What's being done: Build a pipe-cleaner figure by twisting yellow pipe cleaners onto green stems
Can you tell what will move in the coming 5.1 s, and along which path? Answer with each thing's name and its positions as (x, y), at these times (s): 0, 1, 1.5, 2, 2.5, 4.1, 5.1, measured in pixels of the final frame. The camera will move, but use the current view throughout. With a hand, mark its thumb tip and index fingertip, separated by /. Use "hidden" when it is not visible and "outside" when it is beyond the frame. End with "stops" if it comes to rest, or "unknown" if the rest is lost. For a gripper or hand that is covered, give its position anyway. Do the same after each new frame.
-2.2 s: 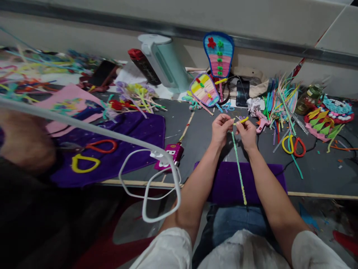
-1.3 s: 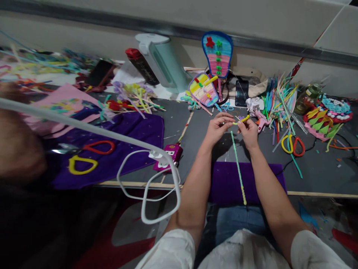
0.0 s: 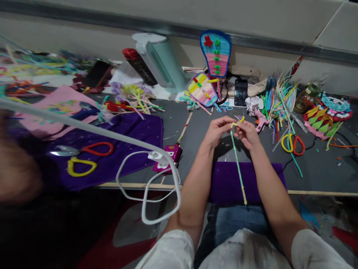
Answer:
left hand: (234, 125)/(235, 122) (234, 126)/(233, 123) (234, 119)/(233, 124) (232, 119)/(230, 124) (233, 119)/(229, 122) (232, 118)/(233, 122) (234, 121)/(233, 125)

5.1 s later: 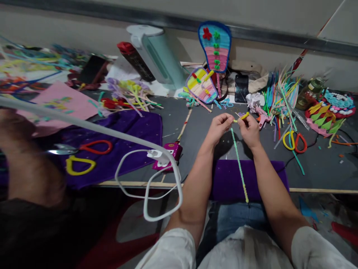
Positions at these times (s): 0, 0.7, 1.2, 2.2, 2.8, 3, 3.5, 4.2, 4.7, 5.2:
yellow pipe cleaner: (243, 117) (241, 118) (246, 116) (240, 118) (246, 116) (247, 117) (238, 122) (248, 115) (243, 118) (243, 119)
left hand: (235, 118)/(233, 122) (235, 119)/(232, 125) (234, 120)/(234, 122) (236, 125)/(235, 122) (236, 118)/(234, 121) (236, 117)/(234, 120) (233, 117)/(231, 122) (238, 117)/(235, 120) (234, 117)/(231, 121) (235, 119)/(234, 119)

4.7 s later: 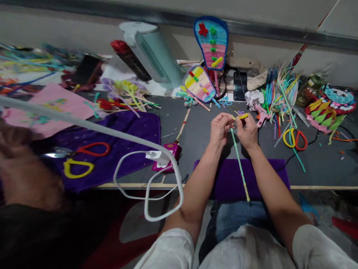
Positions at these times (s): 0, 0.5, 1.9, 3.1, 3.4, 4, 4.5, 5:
left hand: (233, 116)/(230, 119) (234, 118)/(233, 118) (236, 116)/(234, 116) (232, 117)/(230, 121) (237, 117)/(237, 115) (238, 117)/(238, 119) (237, 119)/(236, 116) (237, 120)/(235, 115)
right hand: (238, 118)/(237, 122) (239, 119)/(237, 123) (242, 116)/(240, 119) (235, 121)/(235, 125) (241, 114)/(241, 117) (248, 113)/(248, 115) (246, 115)/(247, 117) (246, 116)/(247, 117)

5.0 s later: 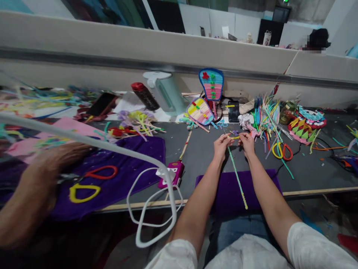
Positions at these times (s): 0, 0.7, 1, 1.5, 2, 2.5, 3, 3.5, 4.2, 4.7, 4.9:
yellow pipe cleaner: (235, 137) (235, 138) (233, 138) (232, 138) (233, 137) (233, 137) (234, 138) (234, 139) (225, 141) (219, 145) (222, 143)
left hand: (232, 138)/(230, 134) (231, 137)/(230, 135) (231, 136)/(229, 134) (230, 136)/(228, 134) (229, 136)/(226, 135) (230, 136)/(227, 133) (229, 135)/(223, 127) (230, 135)/(224, 127) (222, 134)/(221, 127) stops
right hand: (240, 134)/(240, 135) (239, 134)/(238, 134) (238, 134)/(237, 134) (236, 135)/(235, 134) (236, 135)/(239, 134) (239, 134)/(240, 133) (240, 134)/(242, 128) (240, 134)/(242, 127) (246, 129)/(244, 124) (235, 125)/(232, 124) (229, 123)/(229, 127)

